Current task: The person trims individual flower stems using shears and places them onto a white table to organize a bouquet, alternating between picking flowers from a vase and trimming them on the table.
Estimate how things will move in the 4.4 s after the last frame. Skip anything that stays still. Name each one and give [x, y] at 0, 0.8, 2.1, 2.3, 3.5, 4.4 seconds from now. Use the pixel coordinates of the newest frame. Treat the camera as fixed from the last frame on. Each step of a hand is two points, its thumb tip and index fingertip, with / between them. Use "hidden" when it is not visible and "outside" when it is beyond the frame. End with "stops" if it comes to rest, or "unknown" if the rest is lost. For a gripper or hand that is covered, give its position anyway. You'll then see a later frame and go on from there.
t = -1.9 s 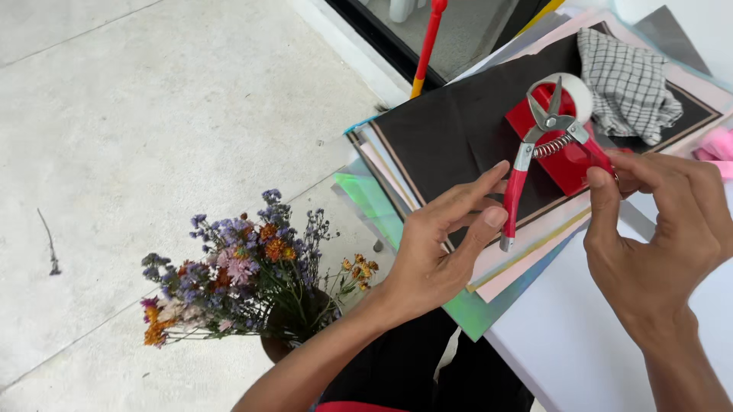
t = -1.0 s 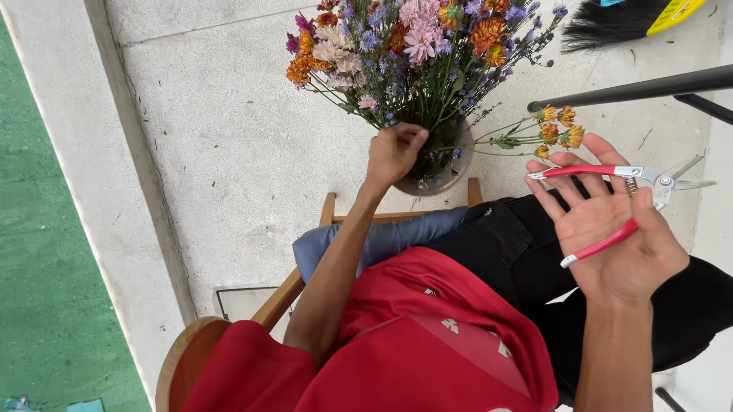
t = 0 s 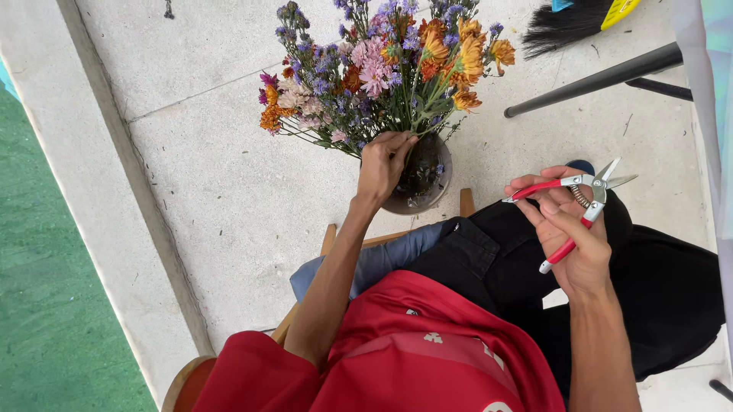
red-handled pruning shears: [580, 200] [423, 148] [434, 157] [448, 161] [439, 164] [463, 143]
yellow-orange chrysanthemum stem: [435, 105] [384, 37] [365, 36] [353, 43] [373, 56] [367, 20]
left hand: [415, 139]/[416, 134] [396, 118]/[397, 97] [386, 110]/[395, 99] [378, 105]/[388, 94] [391, 114]/[403, 103] [396, 116]/[407, 100]
right hand: [547, 206]/[544, 178] [398, 144]/[393, 139] [436, 175]/[445, 134] [454, 179]/[461, 146] [445, 174]/[449, 150] [449, 159]/[462, 151]

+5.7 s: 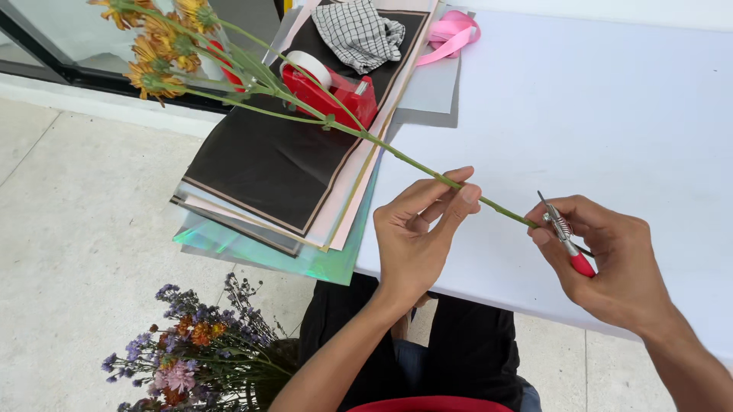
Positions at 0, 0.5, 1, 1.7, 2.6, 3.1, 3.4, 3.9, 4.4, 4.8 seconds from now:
red-handled pruning shears: [566, 235] [615, 240] [584, 187] [661, 172] [650, 176] [402, 289] [256, 355] [258, 360] [253, 357] [264, 350]
yellow-orange chrysanthemum stem: [349, 130] [610, 101] [577, 121] [565, 150] [557, 150] hidden hidden hidden hidden hidden
purple aster stem: hidden hidden hidden hidden hidden hidden [208, 407] [236, 393] [237, 397] [229, 396]
left hand: [473, 195]/[476, 193] [602, 138]/[604, 152] [578, 147]/[574, 152] [592, 168]/[593, 183] [539, 174]/[551, 143] [285, 342]/[287, 337] [269, 408]/[275, 409] [289, 399]/[293, 402] [294, 401]/[294, 405] [284, 397]/[285, 404]
right hand: [534, 235]/[529, 229] [594, 243]/[586, 241] [577, 211]/[575, 190] [683, 194]/[654, 163] [659, 190]/[649, 158] [371, 339]/[363, 310] [261, 384]/[246, 365] [265, 381]/[263, 362] [258, 375]/[252, 361] [269, 369]/[266, 355]

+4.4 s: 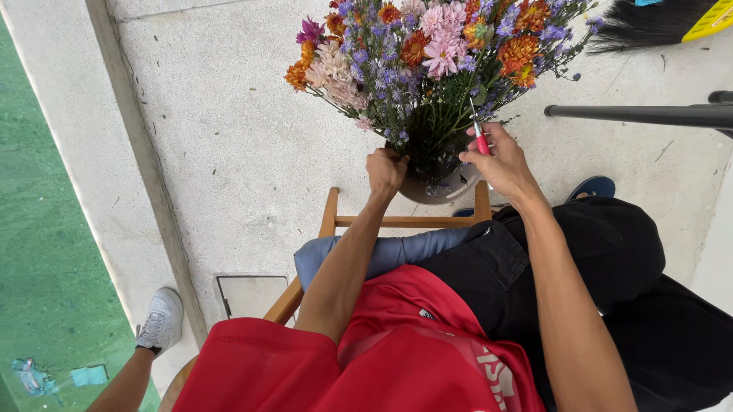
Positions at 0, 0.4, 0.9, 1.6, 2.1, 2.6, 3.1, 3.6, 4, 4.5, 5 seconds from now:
red-handled pruning shears: [480, 134] [485, 138] [476, 146] [497, 141] [473, 154] [490, 152] [495, 145] [498, 146] [501, 146] [512, 139] [490, 143]
purple aster stem: [392, 92] [395, 88] [357, 103] [302, 57] [385, 41] [372, 22] outside outside outside outside outside
left hand: [409, 159]/[403, 158] [415, 155]/[406, 155] [407, 164]/[394, 169] [407, 137]/[404, 138] [458, 119]/[454, 134] [464, 119]/[444, 150] [489, 140]/[438, 184] [489, 162]/[488, 136] [484, 140]/[488, 120] [459, 125]/[463, 112] [469, 126]/[472, 114]
right hand: [463, 156]/[470, 131] [467, 158]/[475, 138] [465, 167]/[474, 143] [482, 156]/[503, 127] [458, 171]/[468, 162] [474, 168]/[490, 145] [477, 149]/[483, 130] [479, 147]/[485, 131] [480, 146]/[487, 128] [482, 151]/[502, 138] [464, 158]/[476, 149]

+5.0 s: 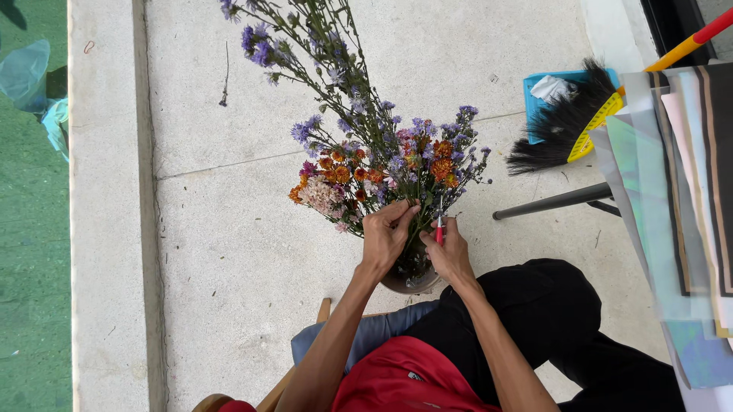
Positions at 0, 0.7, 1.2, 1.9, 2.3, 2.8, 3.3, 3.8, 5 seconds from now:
red-handled pruning shears: [440, 224] [438, 223] [440, 223] [434, 237] [455, 247] [447, 245] [448, 246] [453, 250] [480, 235]
purple aster stem: [349, 101] [354, 97] [430, 101] [360, 110] [359, 106] [366, 111] [379, 116] [373, 105] [403, 85]
left hand: [418, 209]/[418, 201] [422, 215]/[422, 205] [430, 217]/[431, 209] [421, 208]/[423, 202] [416, 196]/[419, 188] [420, 196]/[424, 187] [425, 202]/[430, 194] [422, 204]/[427, 196] [457, 218]/[462, 208]
right hand: [423, 236]/[432, 231] [425, 227]/[427, 214] [426, 224]/[427, 214] [422, 247]/[431, 233] [457, 257]/[460, 236] [456, 254]/[454, 233] [459, 253]/[462, 247] [460, 259]/[467, 246] [461, 237]/[473, 220]

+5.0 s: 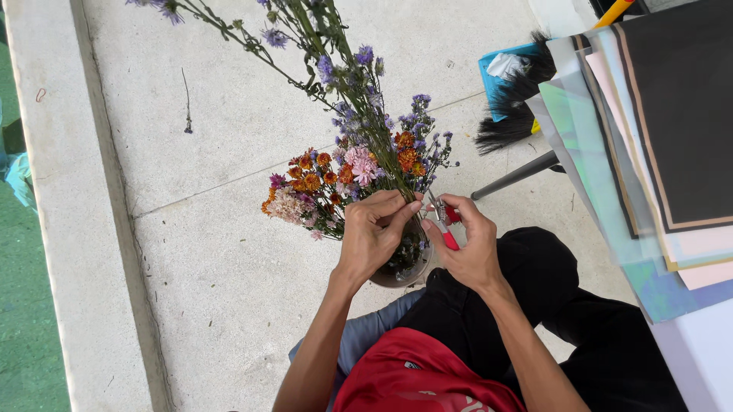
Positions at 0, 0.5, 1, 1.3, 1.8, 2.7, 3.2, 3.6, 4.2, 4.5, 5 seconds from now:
red-handled pruning shears: [444, 217] outside outside outside outside outside outside outside [587, 303] [476, 212] [467, 200]
purple aster stem: [344, 86] outside outside outside outside outside outside outside hidden hidden hidden
large-bloomed orange chrysanthemum stem: [408, 160] [408, 160] [408, 160] [408, 160] [408, 160] [408, 160] [408, 160] [408, 160] [408, 160] [414, 171] [412, 197]
left hand: [419, 205]/[422, 195] outside outside outside outside outside outside outside [402, 241]/[403, 238] [402, 231]/[398, 226] [405, 227]/[401, 230]
right hand: [428, 222]/[435, 204] [691, 328]/[717, 303] outside outside outside outside outside unknown

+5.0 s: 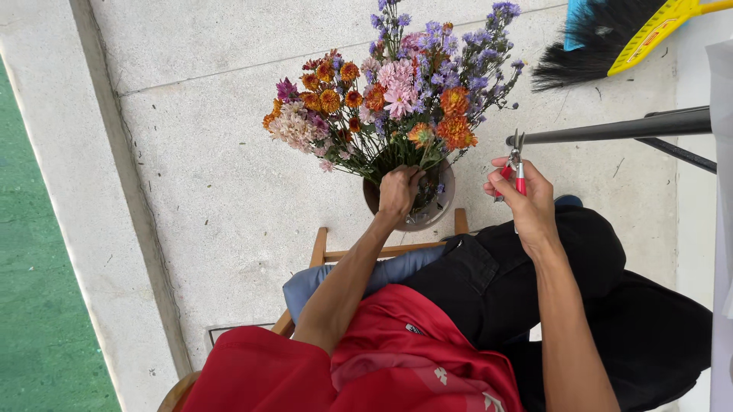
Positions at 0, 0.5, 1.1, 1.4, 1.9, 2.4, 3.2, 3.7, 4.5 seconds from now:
red-handled pruning shears: [515, 166] [505, 166] [439, 171] [413, 182] [417, 180] [430, 166] [460, 149] [428, 166] [462, 182]
large-bloomed orange chrysanthemum stem: [441, 135] [407, 124] [362, 68] [358, 66] [376, 64] [407, 67] [426, 51] [392, 47] [386, 47]
left hand: [424, 170]/[419, 172] [411, 166]/[409, 167] [400, 139]/[399, 127] [398, 138]/[398, 127] [403, 142]/[399, 130] [410, 142]/[399, 131] [433, 150]/[435, 137] [409, 133]/[410, 131] [400, 129]/[403, 125]
right hand: [492, 173]/[494, 161] [484, 173]/[487, 160] [415, 182]/[424, 183] [405, 194]/[413, 188] [406, 191]/[419, 178] [405, 174]/[412, 162] [422, 154]/[434, 142] [418, 184]/[422, 173] [458, 198]/[469, 174]

